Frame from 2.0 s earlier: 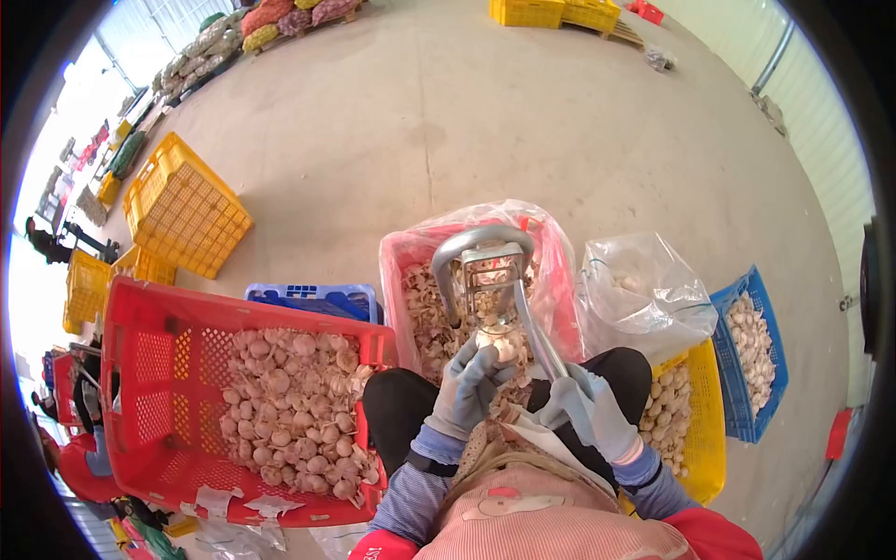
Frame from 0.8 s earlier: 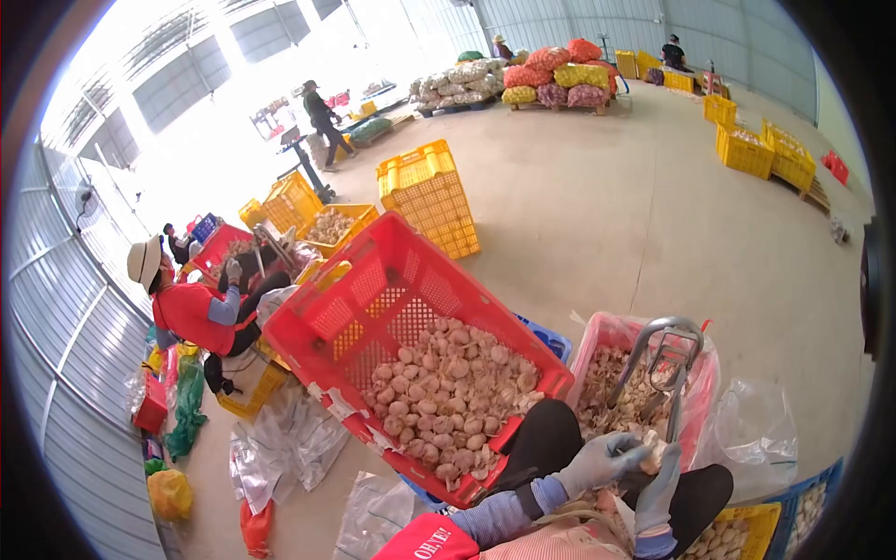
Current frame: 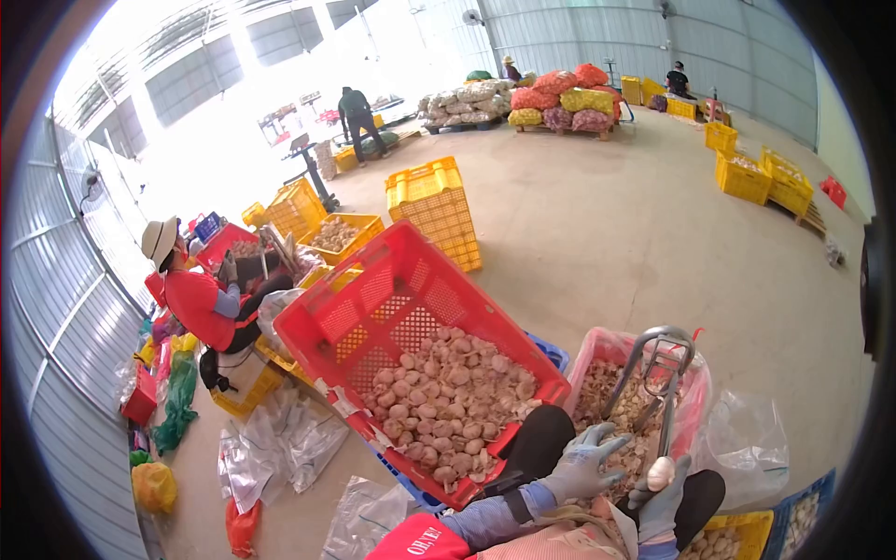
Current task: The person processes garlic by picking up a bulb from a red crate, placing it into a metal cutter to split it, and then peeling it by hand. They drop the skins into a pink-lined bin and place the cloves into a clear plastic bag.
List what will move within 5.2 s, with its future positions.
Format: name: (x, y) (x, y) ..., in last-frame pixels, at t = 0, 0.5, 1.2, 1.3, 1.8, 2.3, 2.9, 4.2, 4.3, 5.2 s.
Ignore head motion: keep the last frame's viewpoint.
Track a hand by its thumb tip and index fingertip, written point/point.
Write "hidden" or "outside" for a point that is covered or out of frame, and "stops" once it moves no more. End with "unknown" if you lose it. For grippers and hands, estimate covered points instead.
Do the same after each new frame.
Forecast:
garlic bulb: (661, 473) (620, 447) (626, 465) (628, 471) (732, 442) (727, 431) hidden hidden hidden hidden
garlic bulb: hidden hidden hidden hidden hidden hidden (578, 406) (626, 424) (630, 436) (621, 426)
left hand: (624, 466)/(630, 438) (615, 442)/(617, 429) (625, 479)/(627, 453) (628, 481)/(626, 465) (527, 397)/(530, 385) (474, 429)/(467, 415) (573, 418)/(577, 392) (633, 433)/(634, 415) (637, 452)/(637, 428) (626, 438)/(623, 417)
right hand: (690, 453)/(654, 475) (643, 461)/(632, 463) (644, 455)/(618, 467) (644, 454)/(617, 469) (750, 430)/(735, 433) (721, 439)/(723, 449) (657, 434)/(654, 434) (653, 441)/(668, 422) (644, 441)/(652, 429) (690, 411)/(664, 428)

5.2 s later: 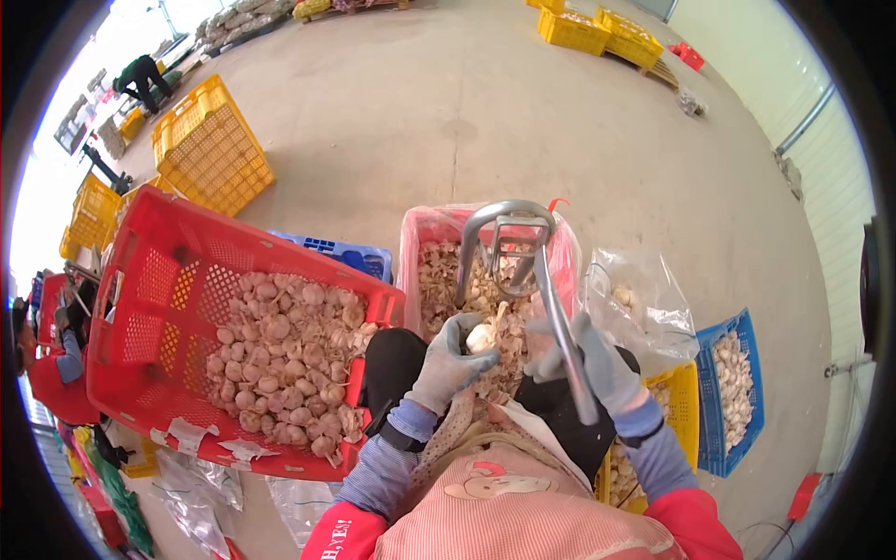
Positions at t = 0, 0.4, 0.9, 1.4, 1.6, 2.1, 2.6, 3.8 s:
metal cutter lever: (563, 336) (567, 324) (539, 303) (550, 332) stops
garlic bulb: (483, 339) (491, 325) (488, 310) (508, 384) (527, 401) (523, 401) (498, 404) hidden
left hand: (495, 353)/(481, 324) (507, 333)/(494, 320) (496, 319)/(491, 299) (508, 395)/(503, 378) (509, 389)/(507, 395) (529, 420)/(523, 382) (512, 424)/(507, 389) (301, 370)/(284, 350)
right hand: (576, 319)/(544, 341) (583, 319)/(550, 341) (534, 326)/(548, 304) (526, 381)/(502, 384) (552, 375)/(496, 399) (544, 373)/(516, 395) (539, 377)/(528, 388) (639, 311)/(656, 293)

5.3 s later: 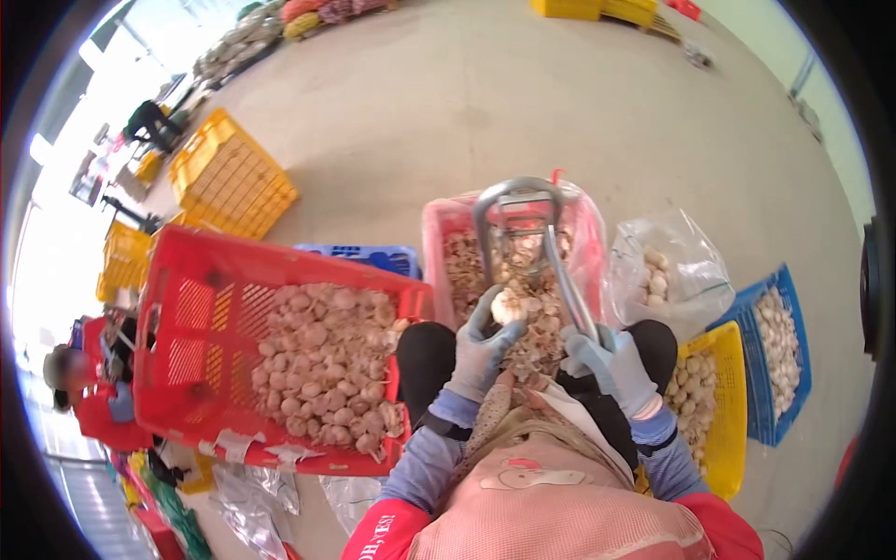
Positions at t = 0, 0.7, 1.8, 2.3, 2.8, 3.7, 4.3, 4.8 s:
garlic bulb: (510, 307) (526, 288) (576, 354) (524, 366) (533, 369) (669, 364) hidden hidden
garlic bulb: hidden hidden hidden hidden hidden hidden (357, 376) (500, 325)
left hand: (519, 323)/(503, 289) (515, 293)/(530, 286) (520, 381)/(499, 337) (514, 366)/(522, 336) (534, 391)/(527, 353) (451, 362)/(447, 341) (365, 383)/(357, 363) (513, 345)/(472, 287)
right hand: (574, 340)/(570, 339) (585, 337)/(575, 338) (599, 323)/(569, 353) (536, 365)/(525, 350) (551, 360)/(546, 358) (689, 352)/(680, 358) (599, 348)/(601, 322) (569, 334)/(569, 339)

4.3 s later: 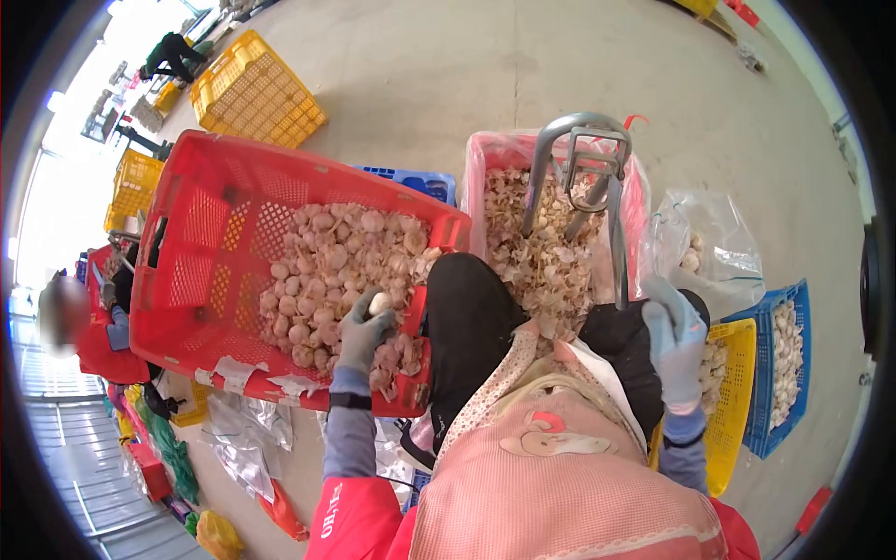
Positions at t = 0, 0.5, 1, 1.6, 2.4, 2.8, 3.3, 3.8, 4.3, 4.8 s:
metal cutter lever: (617, 255) (636, 243) (634, 230) (621, 213) (657, 258) (657, 258) (657, 258) (623, 224) (618, 259) (618, 259)
garlic bulb: (379, 304) (554, 262) (586, 226) (580, 231) (581, 313) (617, 323) (550, 285) (572, 231) (604, 293) (606, 325)
left hand: (388, 313)/(380, 291) (568, 285)/(526, 218) (601, 240)/(553, 183) (581, 243)/(566, 211) (589, 333)/(578, 297) (558, 311)/(556, 290) (556, 302)/(545, 257) (586, 238)/(569, 214) (596, 325)/(598, 270) (602, 341)/(598, 318)
right hand: (653, 303)/(658, 277) (627, 282)/(620, 289) (623, 287)/(621, 288) (614, 264)/(626, 243) (605, 311)/(582, 313) (649, 304)/(603, 319) (636, 266)/(652, 242) (616, 257)/(614, 255) (602, 298)/(598, 279) (628, 302)/(597, 312)

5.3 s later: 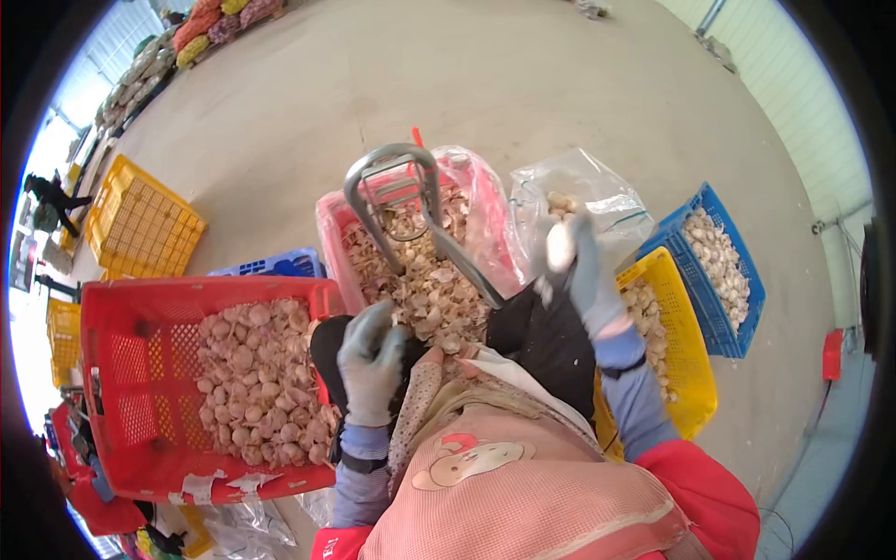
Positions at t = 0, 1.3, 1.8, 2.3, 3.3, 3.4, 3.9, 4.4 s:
metal cutter lever: (469, 267) (459, 253) (465, 257) (453, 248) (470, 233) (468, 232) (464, 231) (451, 254)
garlic bulb: hidden (328, 341) (398, 263) (498, 302) hidden hidden hidden hidden
garlic bulb: hidden hidden hidden hidden hidden hidden (292, 351) (658, 345)
left hand: (394, 330)/(386, 306) (338, 355)/(325, 324) (414, 274)/(393, 259) (506, 339)/(506, 300) (326, 340)/(310, 327) (322, 343)/(312, 330) (297, 343)/(286, 340) (650, 369)/(643, 307)
right hand: (590, 214)/(545, 229) (457, 281)/(472, 256) (473, 276)/(466, 284) (480, 269)/(474, 267) (468, 271)/(465, 261) (468, 271)/(465, 260) (466, 271)/(465, 266) (455, 277)/(465, 267)

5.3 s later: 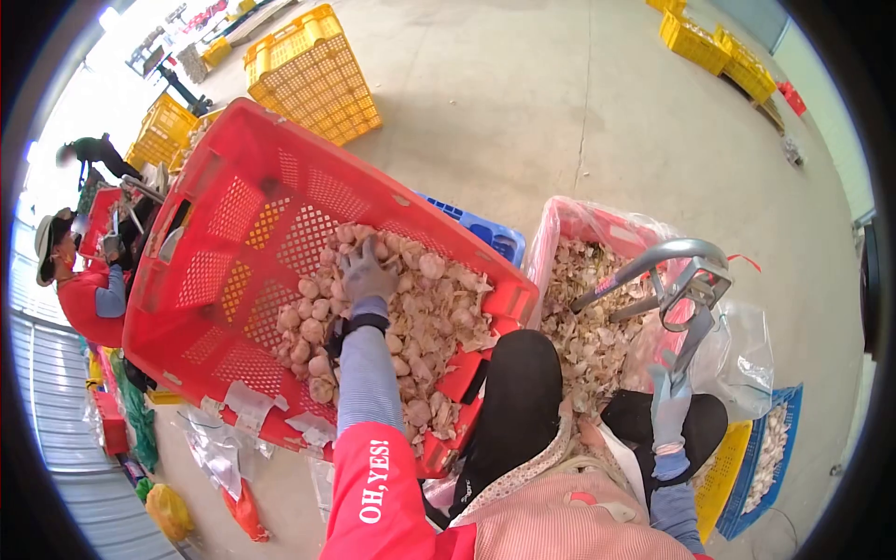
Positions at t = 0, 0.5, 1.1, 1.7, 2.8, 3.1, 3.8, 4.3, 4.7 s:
metal cutter lever: (686, 353) (683, 351) (708, 370) (679, 355) (692, 382) (692, 382) (697, 361) (674, 350) (689, 368)
garlic bulb: hidden (381, 254) (599, 361) (648, 342) (658, 425) (635, 423) (659, 346) (663, 341) (665, 404)
garlic bulb: hidden hidden (584, 405) hidden (603, 462) (607, 459) (643, 386) (646, 379) hidden
left hand: (390, 264)/(367, 237) (385, 257)/(369, 244) (601, 373)/(597, 333) (658, 363)/(647, 323) (635, 427)/(633, 410) (629, 435)/(639, 407) (665, 358)/(657, 334) (661, 349)/(662, 336) (652, 421)/(657, 395)
right hand: (662, 374)/(666, 361) (659, 372)/(661, 365) (705, 410)/(683, 403) (668, 383)/(682, 364) (658, 436)/(667, 411) (657, 433)/(665, 414) (685, 402)/(679, 395) (668, 374)/(680, 356) (677, 408)/(665, 393)

